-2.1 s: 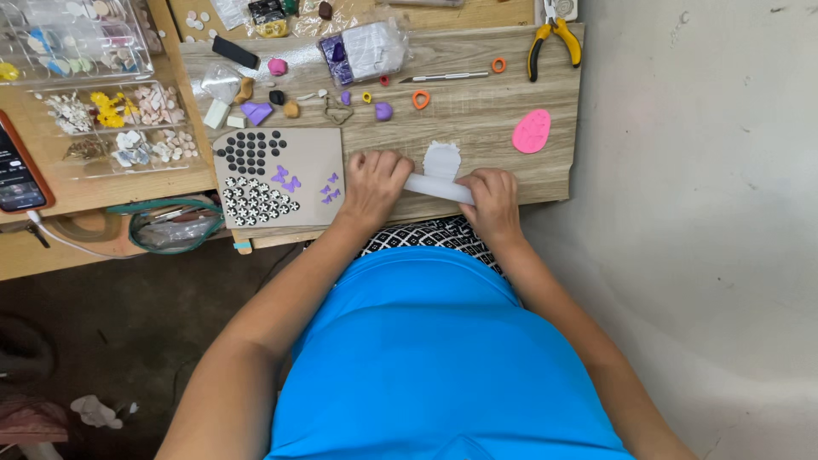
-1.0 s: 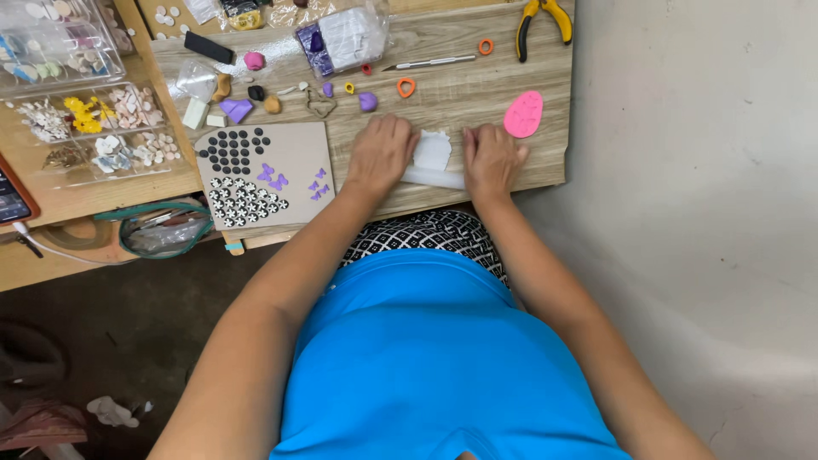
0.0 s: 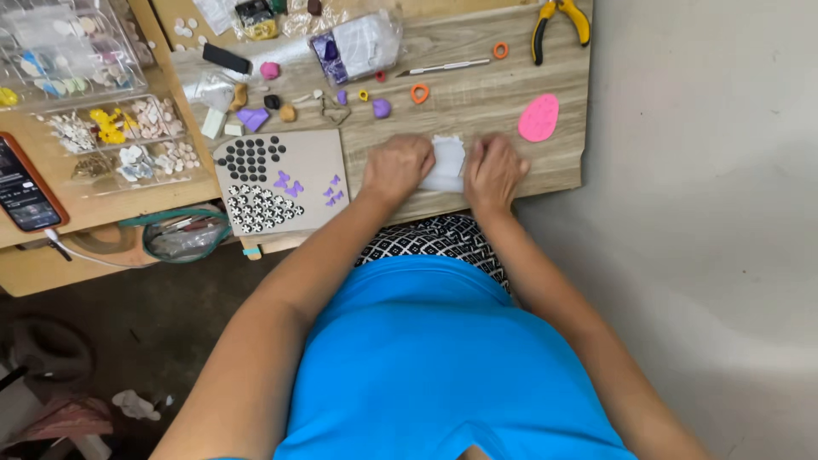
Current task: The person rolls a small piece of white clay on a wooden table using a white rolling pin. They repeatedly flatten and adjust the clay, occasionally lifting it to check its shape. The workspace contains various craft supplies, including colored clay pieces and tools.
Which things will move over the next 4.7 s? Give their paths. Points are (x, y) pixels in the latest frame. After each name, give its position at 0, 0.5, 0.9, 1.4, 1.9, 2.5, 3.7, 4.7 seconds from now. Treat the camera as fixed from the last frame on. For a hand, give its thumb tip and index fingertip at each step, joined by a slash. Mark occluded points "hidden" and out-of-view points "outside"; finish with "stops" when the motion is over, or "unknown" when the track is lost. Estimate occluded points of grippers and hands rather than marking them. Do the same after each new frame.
white rolling pin: (441, 184) (441, 185) (442, 182) (442, 175) (442, 189) (442, 172) (439, 168) (442, 163)
left hand: (433, 152)/(422, 155) (433, 157)/(421, 160) (434, 151)/(422, 153) (436, 135)/(425, 138) (436, 164)/(424, 167) (442, 130)/(429, 136) (428, 136)/(416, 141) (433, 138)/(421, 143)
right hand: (477, 142)/(484, 142) (471, 149)/(479, 148) (476, 137)/(484, 138) (484, 120)/(493, 115) (478, 156)/(485, 154) (490, 121)/(497, 119) (478, 134)/(482, 116) (477, 135)/(476, 123)

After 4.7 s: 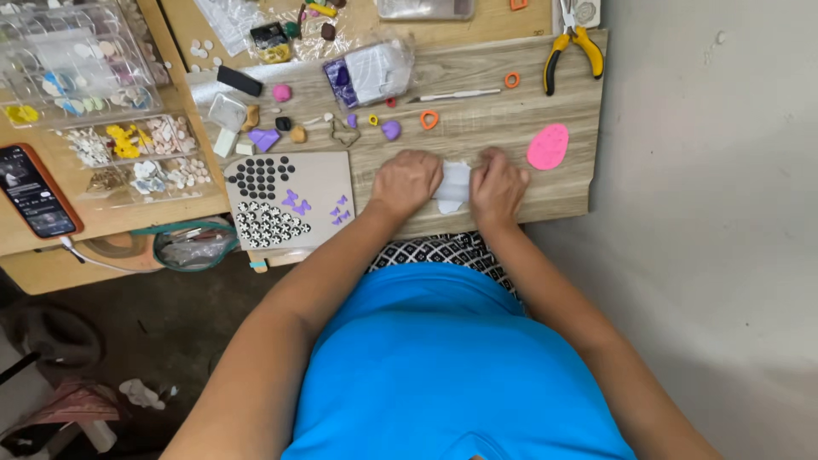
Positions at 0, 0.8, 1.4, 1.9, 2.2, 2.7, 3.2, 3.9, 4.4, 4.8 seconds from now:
white rolling pin: (450, 190) (450, 176) (451, 182) (455, 171) (452, 177) (451, 191) (456, 222) (532, 201) (528, 199) (525, 198)
left hand: (442, 165)/(430, 169) (445, 128)/(433, 134) (444, 159)/(432, 163) (454, 139)/(441, 140) (452, 153)/(439, 153) (441, 186)/(429, 186) (444, 170)/(451, 160) (450, 172)/(447, 165) (450, 193)/(447, 189) (449, 208)/(447, 204)
right hand: (486, 164)/(485, 152) (497, 130)/(502, 113) (486, 153)/(486, 141) (494, 125)/(499, 112) (490, 144)/(494, 132) (472, 191)/(482, 174) (492, 226)/(494, 216) (542, 236)/(563, 230) stops

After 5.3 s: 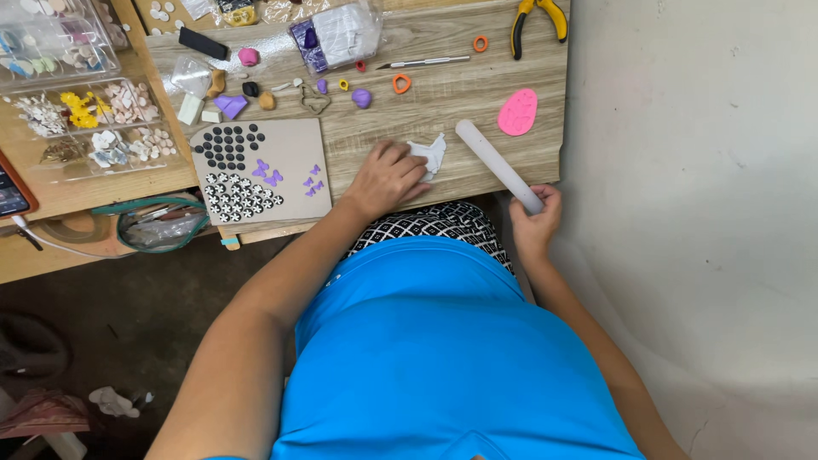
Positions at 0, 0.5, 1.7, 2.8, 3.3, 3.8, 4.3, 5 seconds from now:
white rolling pin: (498, 166) (496, 149) (491, 161) (483, 153) (429, 175) (425, 177) (421, 169) (416, 168)
left hand: (432, 180)/(423, 169) (436, 138)/(441, 129) (438, 153)/(440, 149) (433, 177)/(437, 160) (404, 173)/(390, 172) (394, 167)/(390, 183) (382, 156)/(382, 170) (379, 153)/(379, 166)
right hand: (515, 200)/(534, 190) (512, 186)/(532, 176) (509, 195)/(528, 185) (502, 186)/(521, 174) (445, 177)/(450, 156) (433, 128)/(453, 138) (423, 116)/(436, 120) (418, 124)/(436, 131)

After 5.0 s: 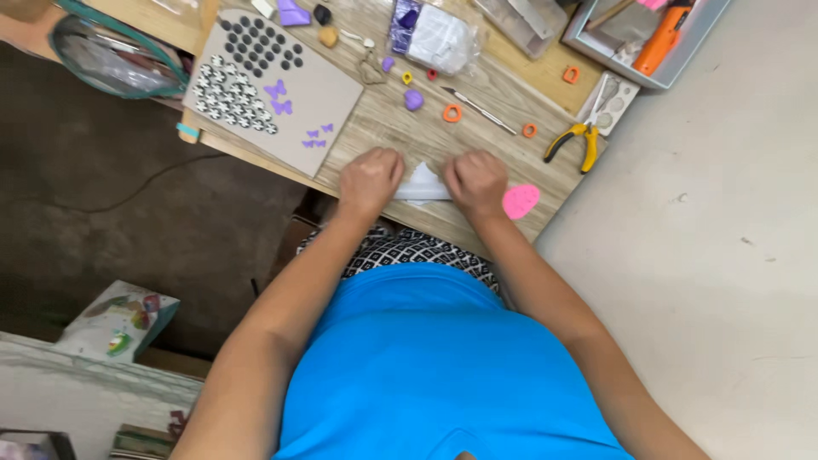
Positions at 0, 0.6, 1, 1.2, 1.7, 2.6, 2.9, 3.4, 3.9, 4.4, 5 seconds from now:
left hand: (400, 157)/(392, 168) (410, 153)/(399, 162) (410, 154)/(398, 164) (409, 164)/(397, 174) (410, 165)/(399, 173) (411, 161)/(401, 172) (411, 155)/(401, 164) (414, 159)/(404, 169) (416, 140)/(407, 150) (416, 154)/(404, 165) (418, 141)/(407, 150)
right hand: (448, 158)/(458, 174) (456, 174)/(464, 193) (449, 162)/(458, 176) (447, 171)/(457, 184) (453, 164)/(461, 176) (453, 169)/(459, 181) (457, 162)/(462, 177) (454, 166)/(462, 179) (463, 143)/(469, 158) (452, 164)/(459, 178) (455, 151)/(460, 165)

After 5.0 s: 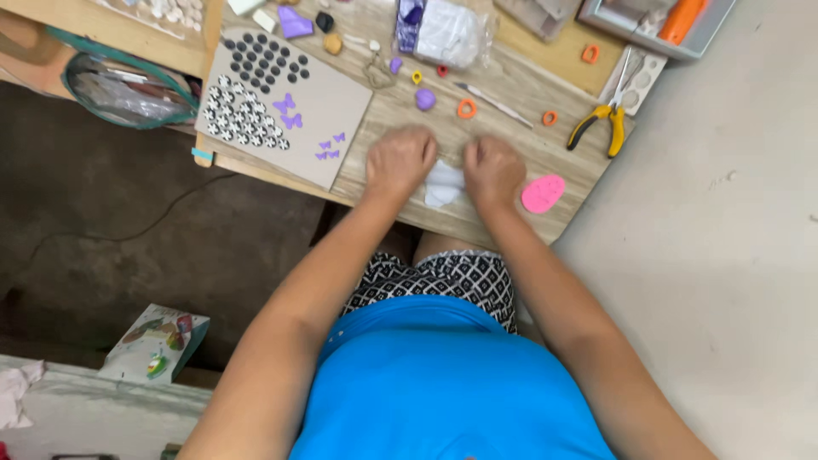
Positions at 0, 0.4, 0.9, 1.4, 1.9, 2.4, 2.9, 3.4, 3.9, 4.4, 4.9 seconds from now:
white rolling pin: (441, 179) (443, 178) (443, 171) (444, 167) (434, 195) (431, 188) (435, 189) (433, 182) (434, 196) stops
left hand: (433, 138)/(423, 149) (435, 140)/(424, 151) (432, 128)/(423, 143) (434, 116)/(424, 132) (419, 164)/(402, 173) (417, 159)/(404, 171) (423, 160)/(412, 171) (421, 147)/(410, 157) (426, 168)/(412, 178) (417, 170)/(407, 180) (420, 174)/(407, 185)
right hand: (473, 143)/(479, 158) (474, 149)/(480, 164) (474, 133)/(481, 148) (483, 127)/(489, 144) (475, 161)/(476, 183) (461, 166)/(469, 181) (465, 160)/(477, 160) (469, 149)/(480, 136) (466, 173)/(470, 159) (474, 152)/(480, 148) (471, 171)/(479, 157)

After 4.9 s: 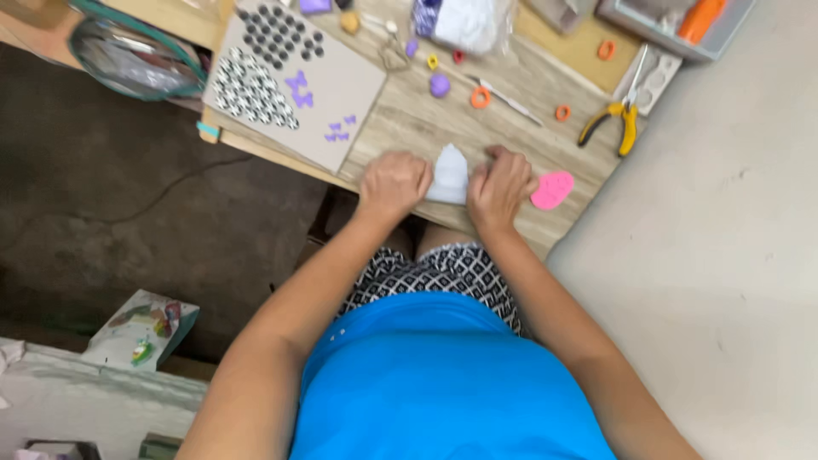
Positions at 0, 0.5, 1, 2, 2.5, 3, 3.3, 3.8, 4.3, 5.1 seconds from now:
white rolling pin: (442, 194) (441, 206) (455, 196) (456, 186) (458, 191) (455, 189) (456, 183) (455, 198) (453, 193) (457, 182)
left hand: (430, 165)/(417, 176) (431, 184)/(414, 189) (438, 159)/(438, 150) (457, 155)/(444, 105) (458, 163)/(447, 114) (453, 148)/(435, 98) (454, 127)/(433, 77) (453, 178)/(443, 130) (456, 180)/(447, 132) (449, 153)/(434, 107)
right hand: (481, 166)/(491, 152) (470, 188)/(477, 199) (491, 172)/(497, 152) (479, 151)/(517, 112) (474, 152)/(514, 114) (481, 144)/(520, 107) (485, 128)/(527, 91) (471, 169)/(504, 135) (463, 171)/(491, 133) (477, 151)/(509, 111)

